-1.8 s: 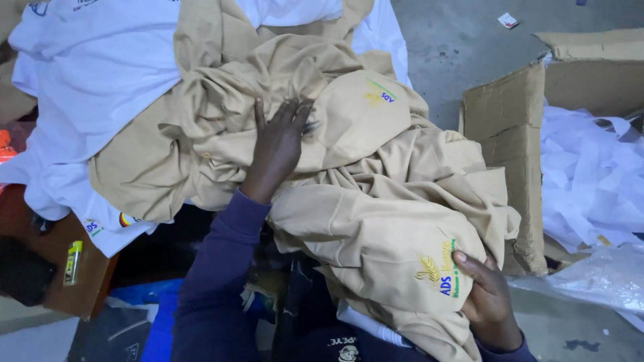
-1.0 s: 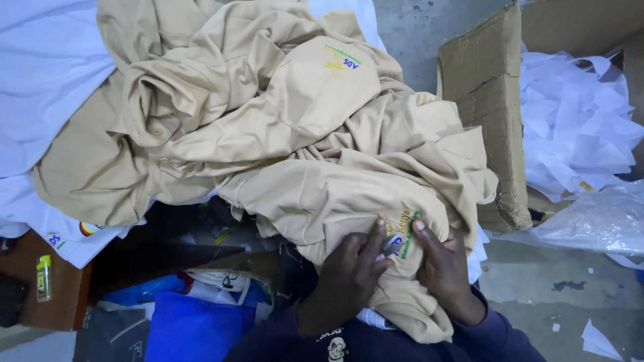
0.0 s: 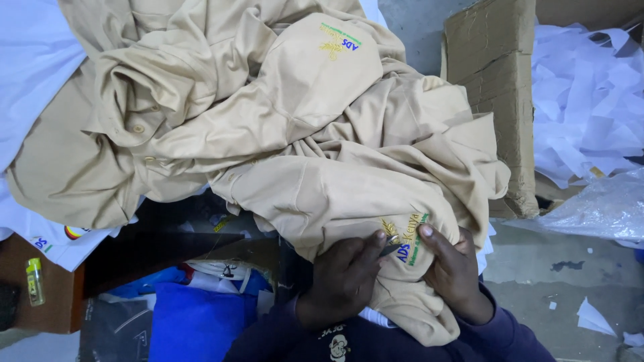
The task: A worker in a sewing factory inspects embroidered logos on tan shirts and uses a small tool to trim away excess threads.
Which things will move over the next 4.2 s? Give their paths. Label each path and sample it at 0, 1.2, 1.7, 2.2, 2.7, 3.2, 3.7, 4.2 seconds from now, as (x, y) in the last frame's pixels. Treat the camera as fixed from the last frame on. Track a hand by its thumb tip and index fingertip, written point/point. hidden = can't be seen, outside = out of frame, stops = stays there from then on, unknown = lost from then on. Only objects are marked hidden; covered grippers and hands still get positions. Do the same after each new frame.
small thread snips: (388, 244) (381, 242) (383, 240) (388, 241) (378, 237) (382, 238) (382, 244) (384, 238)
left hand: (378, 256)/(381, 235) (373, 252)/(376, 235) (377, 248)/(379, 235) (378, 250)/(383, 232) (375, 251)/(374, 228) (379, 250)/(377, 227) (373, 249)/(375, 234) (376, 242)/(376, 231)
right hand: (408, 249)/(420, 225) (415, 257)/(428, 236) (427, 232)/(406, 212) (417, 259)/(429, 238) (432, 236)/(403, 212) (431, 238)/(401, 216) (433, 233)/(401, 212) (437, 237)/(398, 219)

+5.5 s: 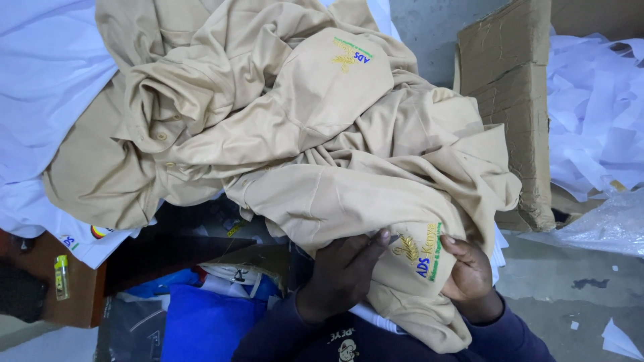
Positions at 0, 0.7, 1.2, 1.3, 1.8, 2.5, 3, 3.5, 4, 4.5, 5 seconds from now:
small thread snips: (390, 240) (389, 238) (398, 246) (398, 244) (399, 245) (404, 244) (402, 241) (404, 243) (411, 245) (398, 244) (406, 243)
left hand: (379, 248)/(387, 233) (379, 245)/(384, 231) (393, 259)/(395, 235) (392, 258)/(395, 234) (393, 260)/(395, 235) (400, 252)/(398, 234) (397, 249)/(399, 234) (395, 258)/(399, 236) (401, 253)/(404, 235) (390, 253)/(394, 235) (398, 255)/(401, 234)
right hand: (444, 237)/(407, 223) (443, 240)/(409, 224) (444, 238)/(441, 223) (443, 236)/(436, 222) (442, 239)/(432, 233) (438, 240)/(417, 217) (437, 252)/(435, 238) (442, 236)/(438, 211) (439, 237)/(434, 224) (438, 247)/(436, 239) (436, 250)/(437, 239)

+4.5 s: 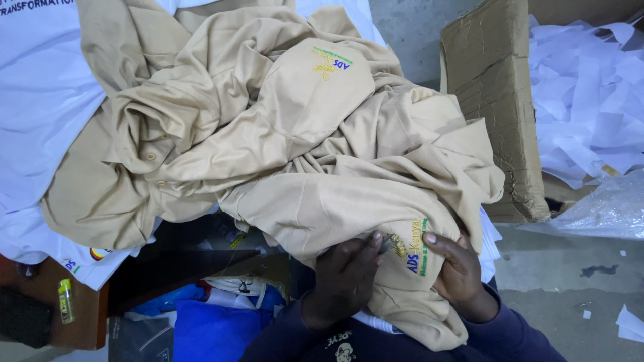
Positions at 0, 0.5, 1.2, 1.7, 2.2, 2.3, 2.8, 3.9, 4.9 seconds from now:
small thread snips: (384, 243) (391, 242) (396, 247) (399, 243) (397, 250) (398, 250) (406, 249) (397, 250) (401, 246)
left hand: (378, 253)/(378, 235) (385, 254)/(386, 234) (388, 255)/(390, 238) (389, 251)/(392, 236) (387, 262)/(391, 240) (387, 261)/(393, 240) (398, 259)/(402, 241) (386, 258)/(394, 242) (390, 256)/(396, 238)
right hand: (430, 243)/(427, 236) (428, 247)/(428, 236) (425, 242)/(426, 233) (431, 233)/(433, 196) (425, 225)/(420, 199) stops

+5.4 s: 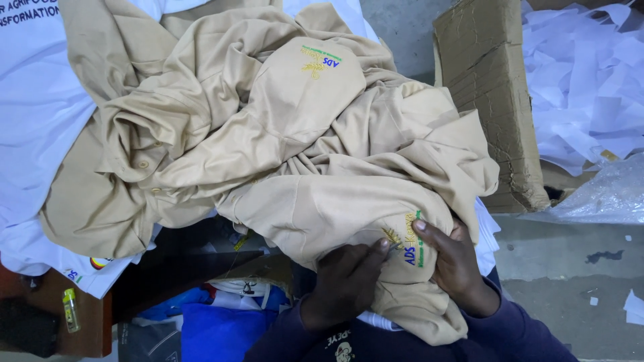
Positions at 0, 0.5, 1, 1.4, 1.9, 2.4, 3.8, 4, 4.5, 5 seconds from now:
small thread snips: (391, 249) (398, 250) (387, 250) (395, 246) (408, 258) (412, 254) stops
left hand: (381, 258)/(385, 242) (382, 260)/(393, 243) (384, 254)/(381, 240) (389, 253)/(387, 238) (400, 265)/(402, 248) (403, 265)/(406, 242) (393, 260)/(406, 244) (400, 260)/(407, 241) stops
right hand: (416, 220)/(405, 203) (410, 243)/(411, 219) (408, 249)/(409, 222) (413, 221)/(403, 205) (429, 229)/(417, 208) (425, 226)/(410, 221) (433, 224)/(423, 196) (436, 223)/(425, 192) (435, 223)/(422, 193) (432, 224)/(419, 197)

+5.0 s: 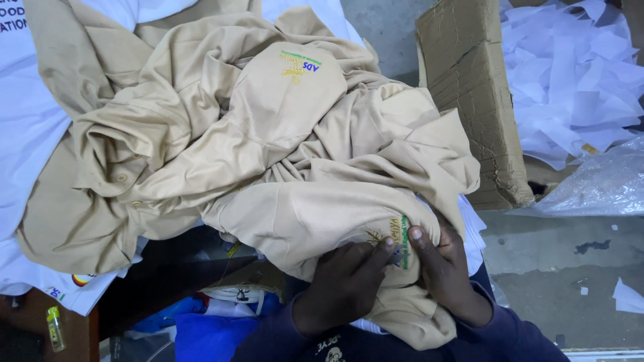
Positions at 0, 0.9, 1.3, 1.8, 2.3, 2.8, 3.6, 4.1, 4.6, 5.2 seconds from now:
small thread snips: (394, 252) (394, 251) (395, 252) (386, 238) stops
left hand: (383, 262)/(392, 242) (383, 260)/(392, 242) (373, 258)/(393, 242) (377, 249)/(382, 224) stops
right hand: (414, 226)/(401, 199) (411, 226)/(393, 217) (412, 228)/(391, 211) (413, 232)/(402, 206) (412, 231)/(397, 213) stops

